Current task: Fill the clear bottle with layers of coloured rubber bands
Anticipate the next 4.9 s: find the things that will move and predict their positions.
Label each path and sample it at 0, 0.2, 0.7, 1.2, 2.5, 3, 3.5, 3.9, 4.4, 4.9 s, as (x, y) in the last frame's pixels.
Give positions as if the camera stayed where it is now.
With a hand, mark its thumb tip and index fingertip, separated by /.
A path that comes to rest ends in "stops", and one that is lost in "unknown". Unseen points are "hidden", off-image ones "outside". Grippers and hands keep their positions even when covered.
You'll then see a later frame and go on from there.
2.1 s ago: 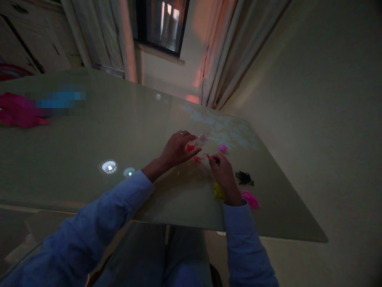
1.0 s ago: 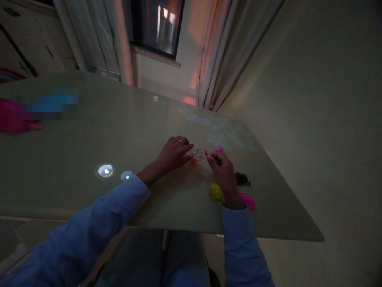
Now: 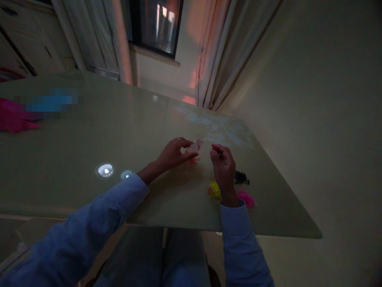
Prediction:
clear plastic bottle: (193, 149) (196, 149) (207, 155) (219, 153) (215, 152) (216, 151) (216, 153) (216, 154) (213, 155) (207, 155)
single red rubber band: (210, 192) (210, 192) (210, 192) (210, 192) hidden hidden hidden (207, 181) (200, 159) (198, 149)
left hand: (198, 154)/(194, 147) (200, 154)/(195, 147) (207, 166)/(203, 153) (205, 184)/(207, 183) (209, 188)/(205, 190) (207, 195)/(207, 194) (205, 192)/(205, 193) (203, 181)/(203, 182) (197, 158)/(197, 158) (193, 150)/(193, 150)
right hand: (212, 151)/(211, 147) (208, 153)/(212, 144) (208, 154)/(210, 149) (218, 148)/(221, 146) (213, 149)/(217, 146) (213, 149)/(218, 147) (214, 148)/(217, 147) (215, 149)/(219, 148) (210, 152)/(216, 148) (203, 156)/(206, 150)

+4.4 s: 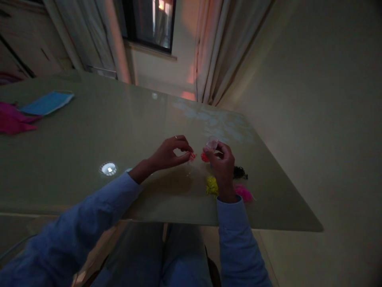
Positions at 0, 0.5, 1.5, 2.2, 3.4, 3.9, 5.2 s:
clear plastic bottle: (209, 150) (203, 150) (199, 152) (200, 149) (181, 135) (182, 137) (184, 140)
single red rubber band: (194, 154) (192, 144) (192, 149) hidden hidden hidden hidden
small bunch of red rubber bands: (191, 156) (191, 156) (191, 156) (191, 156) (191, 156) (191, 156) (198, 152)
left hand: (192, 153)/(192, 154) (188, 145)/(188, 145) (189, 149)/(190, 149) (192, 162)/(195, 133) (185, 141)/(179, 135) (185, 143)/(180, 136) (186, 146)/(184, 137)
right hand: (205, 147)/(212, 142) (199, 152)/(202, 145) (194, 152)/(197, 146) (195, 152)/(201, 144) (187, 161)/(192, 150) (190, 158)/(192, 156) (198, 151)/(197, 155)

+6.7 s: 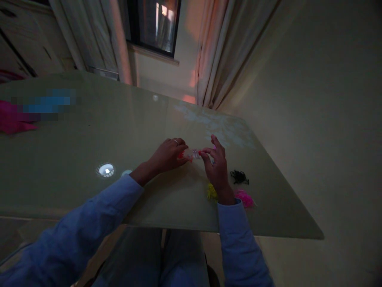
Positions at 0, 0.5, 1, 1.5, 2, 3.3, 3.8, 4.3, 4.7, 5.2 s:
clear plastic bottle: (188, 155) (189, 154) (189, 155) (190, 155) (190, 144) (201, 155) (220, 154) (218, 156) stops
tiny clump of red rubber bands: (190, 159) (190, 159) (190, 159) (190, 159) (190, 159) (190, 159) (190, 159) (190, 159) (191, 158) (192, 146)
left hand: (188, 158)/(187, 150) (189, 159)/(188, 151) (188, 159)/(188, 151) (191, 159)/(190, 151) (193, 144)/(194, 147) (198, 166)/(195, 154) (185, 160)/(191, 151) (187, 157)/(193, 154) (188, 158)/(191, 161) (193, 147)/(190, 151)
right hand: (201, 152)/(200, 152) (201, 153)/(199, 153) (203, 154)/(202, 153) (205, 154)/(200, 153) (214, 150)/(211, 144) (202, 152)/(206, 148) (222, 147)/(226, 147) (218, 147)/(222, 147) (218, 147)/(222, 147) (214, 150)/(219, 147)

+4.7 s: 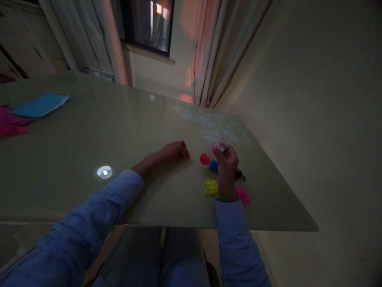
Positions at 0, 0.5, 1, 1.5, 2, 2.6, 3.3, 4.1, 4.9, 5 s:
clear plastic bottle: (214, 154) (212, 153) (205, 153) (203, 156) (202, 156) (200, 153) (198, 153) (195, 158) (192, 154) (192, 155)
tiny clump of red rubber bands: (187, 157) (188, 145) (190, 144) (194, 149) (194, 152) hidden hidden hidden hidden hidden
left hand: (185, 157)/(188, 159) (189, 146)/(187, 150) (191, 143)/(188, 146) (188, 146)/(192, 150) (189, 149)/(195, 152) (191, 143)/(194, 141) (198, 166)/(198, 138) (198, 163)/(196, 144) (196, 158)/(196, 151) (195, 158)/(196, 151)
right hand: (214, 145)/(218, 145) (209, 148)/(215, 145) (198, 153)/(203, 146) (194, 156)/(197, 147) (191, 158)/(194, 148) (193, 156)/(198, 146) (198, 153)/(198, 145) (194, 157)/(196, 146) (226, 145)/(222, 143) (227, 148)/(225, 145)

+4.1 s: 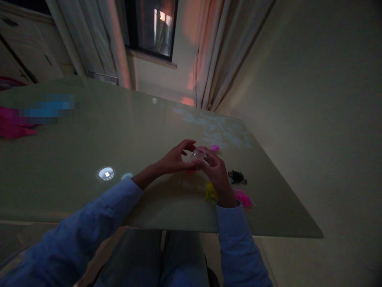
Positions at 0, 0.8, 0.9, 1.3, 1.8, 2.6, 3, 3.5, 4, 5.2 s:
left hand: (198, 166)/(198, 146) (197, 161)/(197, 154) (196, 161)/(197, 153) (196, 163)/(198, 155) (195, 162)/(195, 153) (197, 165)/(196, 156) stops
right hand: (195, 160)/(197, 149) (227, 148)/(223, 146) (228, 151)/(226, 148) (239, 168)/(239, 164) (229, 174)/(226, 167) (216, 171)/(215, 165) (217, 169)/(216, 166) (219, 167)/(217, 166) (221, 165)/(219, 165) (223, 158)/(222, 163)

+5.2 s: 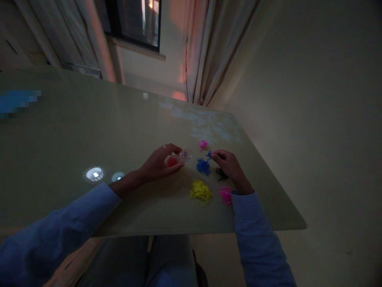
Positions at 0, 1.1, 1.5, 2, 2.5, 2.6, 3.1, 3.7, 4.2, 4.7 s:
clear plastic bottle: (178, 159) (178, 158) (179, 159) (179, 160) (180, 160) (180, 160) (182, 157) (183, 156) (188, 160) (197, 156)
pinch of blue rubber bands: (209, 155) (204, 149) (196, 150) (190, 156) (189, 158) (187, 159) (183, 165) (183, 164) (187, 161) (191, 159)
left hand: (182, 164)/(181, 154) (183, 163)/(181, 154) (184, 165)/(183, 155) (184, 165)/(184, 155) (184, 166)/(184, 156) (184, 166)/(185, 156) (185, 159)/(184, 151) (185, 157)/(186, 149) (189, 168)/(186, 148) (188, 167)/(187, 146)
right hand: (211, 154)/(210, 159) (206, 148)/(207, 156) (198, 150)/(196, 153) (193, 156)/(192, 158) (191, 157)/(191, 157) (191, 157)/(191, 157) (198, 154)/(199, 145) (197, 156)/(199, 142) (186, 172)/(196, 136) (199, 154)/(203, 146)

